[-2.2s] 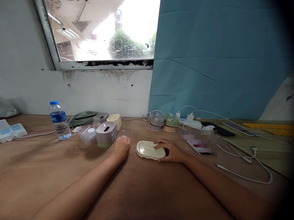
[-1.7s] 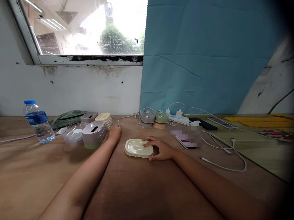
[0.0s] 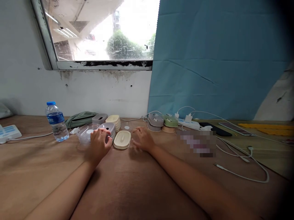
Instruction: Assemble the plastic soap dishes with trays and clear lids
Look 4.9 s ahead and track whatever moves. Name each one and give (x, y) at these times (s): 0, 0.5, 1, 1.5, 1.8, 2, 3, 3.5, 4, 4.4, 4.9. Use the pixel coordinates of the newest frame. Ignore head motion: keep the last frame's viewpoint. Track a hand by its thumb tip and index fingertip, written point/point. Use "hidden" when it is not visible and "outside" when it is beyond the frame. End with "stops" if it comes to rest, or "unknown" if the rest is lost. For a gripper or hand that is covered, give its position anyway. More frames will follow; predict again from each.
clear plastic lid: (156, 116) (156, 116) (155, 119) (155, 144) (147, 159) (146, 158) (140, 120) (134, 122) (129, 124) (125, 125) (126, 125)
gray slotted soap dish: (156, 120) (156, 120) (154, 122) (156, 150) (149, 164) (148, 166) (144, 171) stops
left hand: (108, 137)/(110, 135) (125, 147)/(128, 148) (125, 147)/(127, 149) (130, 154)/(135, 148) (139, 175)/(143, 152) (139, 174)/(140, 154) (136, 153)/(135, 153) (134, 153)/(133, 156) (135, 155)/(133, 158) (135, 156)/(134, 158) (135, 180)/(138, 169)
right hand: (133, 140)/(133, 133) (157, 127)/(156, 118) (156, 128)/(154, 121) (168, 160)/(163, 155) (167, 167)/(161, 166) (166, 170)/(159, 162) (146, 118)/(145, 119) unknown

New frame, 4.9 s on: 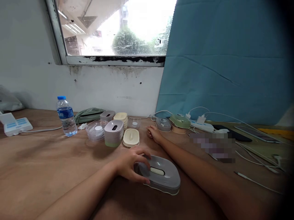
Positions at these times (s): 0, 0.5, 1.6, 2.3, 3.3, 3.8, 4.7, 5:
gray slotted soap dish: (159, 173) (161, 167) (156, 152) (156, 136) (146, 124) stops
cream oval tray: hidden hidden (155, 178) (161, 179) (159, 173) (147, 142) (134, 134) (134, 135)
left hand: (149, 183)/(152, 171) (152, 171)/(153, 166) (146, 148)/(144, 150) (155, 202)/(150, 185) (146, 186)/(149, 185) (144, 156)/(146, 160) (136, 144)/(137, 142) (134, 145)/(137, 143)
right hand: (146, 126)/(145, 126) (179, 151)/(178, 152) (177, 188)/(167, 142) (159, 141)/(160, 138) (146, 130)/(146, 125) (170, 133)/(168, 135) (167, 135)/(166, 127) (160, 132)/(162, 124)

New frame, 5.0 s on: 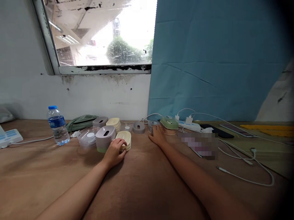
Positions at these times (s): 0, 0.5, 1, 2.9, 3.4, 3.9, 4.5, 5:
clear plastic lid: (154, 123) (152, 124) (152, 126) (133, 122) (126, 127) stops
gray slotted soap dish: (153, 127) (151, 127) (151, 129) (146, 170) (143, 169) (145, 169) (145, 160) (143, 159)
left hand: (124, 149)/(127, 146) (124, 149)/(126, 147) (123, 148)/(126, 147) (139, 185)/(137, 151) (139, 185)/(138, 153) (137, 189)/(138, 152) (139, 178)/(134, 144) (135, 165)/(128, 144)
right hand: (151, 135)/(152, 127) (150, 132)/(152, 127) (150, 132)/(156, 124) (134, 117)/(133, 117) (127, 121)/(127, 121) (139, 154)/(136, 145) (154, 174)/(143, 145) (151, 163)/(141, 146)

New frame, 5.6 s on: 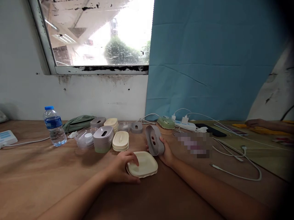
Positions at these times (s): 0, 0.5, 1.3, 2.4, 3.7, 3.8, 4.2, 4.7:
gray slotted soap dish: (154, 141) (160, 138) (161, 138) (145, 120) (136, 124) stops
cream oval tray: (142, 164) (145, 170) (123, 138) (122, 137) stops
clear plastic lid: (166, 120) (166, 120) (166, 120) (166, 120) (166, 120) (166, 120) (165, 119) (156, 142)
green slotted soap dish: (166, 123) (166, 123) (166, 123) (166, 123) (166, 123) (166, 123) (165, 123) (156, 147)
left hand: (138, 184)/(138, 167) (130, 180)/(138, 178) (123, 148)/(127, 149) (123, 149)/(128, 146) (123, 149)/(127, 147) (123, 149)/(127, 147) (124, 150)/(128, 148) (129, 158)/(134, 153)
right hand: (159, 137)/(150, 137) (167, 133)/(156, 135) (168, 134)/(155, 135) (142, 125)/(148, 121) (138, 125)/(143, 119) (145, 123)/(150, 117) (162, 122)/(170, 117) (159, 148)/(159, 137)

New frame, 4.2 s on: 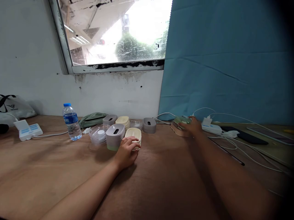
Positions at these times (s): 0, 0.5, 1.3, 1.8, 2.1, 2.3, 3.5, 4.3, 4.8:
clear plastic lid: (183, 119) (173, 145) (165, 175) (179, 150) (184, 142) (165, 130) (136, 124) stops
green slotted soap dish: (183, 123) (174, 150) (166, 179) (162, 174) (162, 174) (162, 174) (159, 173) stops
left hand: (136, 150)/(141, 148) (142, 159)/(149, 155) (148, 196)/(153, 158) (145, 189)/(150, 156) (146, 189)/(151, 159) (146, 191)/(152, 160) stops
right hand: (179, 122)/(189, 117) (177, 152)/(176, 139) (181, 204)/(163, 167) (187, 166)/(180, 144) (197, 142)/(183, 143) (175, 129)/(173, 123) (137, 124)/(137, 122) unknown

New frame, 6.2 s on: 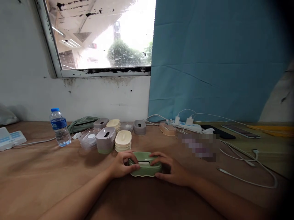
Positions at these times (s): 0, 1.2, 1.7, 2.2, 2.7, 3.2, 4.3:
green slotted soap dish: (145, 164) (157, 141) (162, 139) (165, 137) (164, 138) (162, 138) (141, 118)
cream oval tray: hidden (146, 172) (155, 177) (141, 144) (123, 136) stops
left hand: (140, 166)/(138, 166) (138, 186)/(140, 166) (138, 188)/(145, 186) (134, 159)/(137, 155) (124, 145)/(127, 141) (123, 146)/(127, 143) (124, 149)/(125, 140)
right hand: (158, 175)/(152, 166) (170, 144)/(168, 144) (172, 141)/(171, 140) (174, 140)/(173, 139) (173, 140)/(172, 139) (172, 141)/(171, 141) (138, 121)/(140, 122)

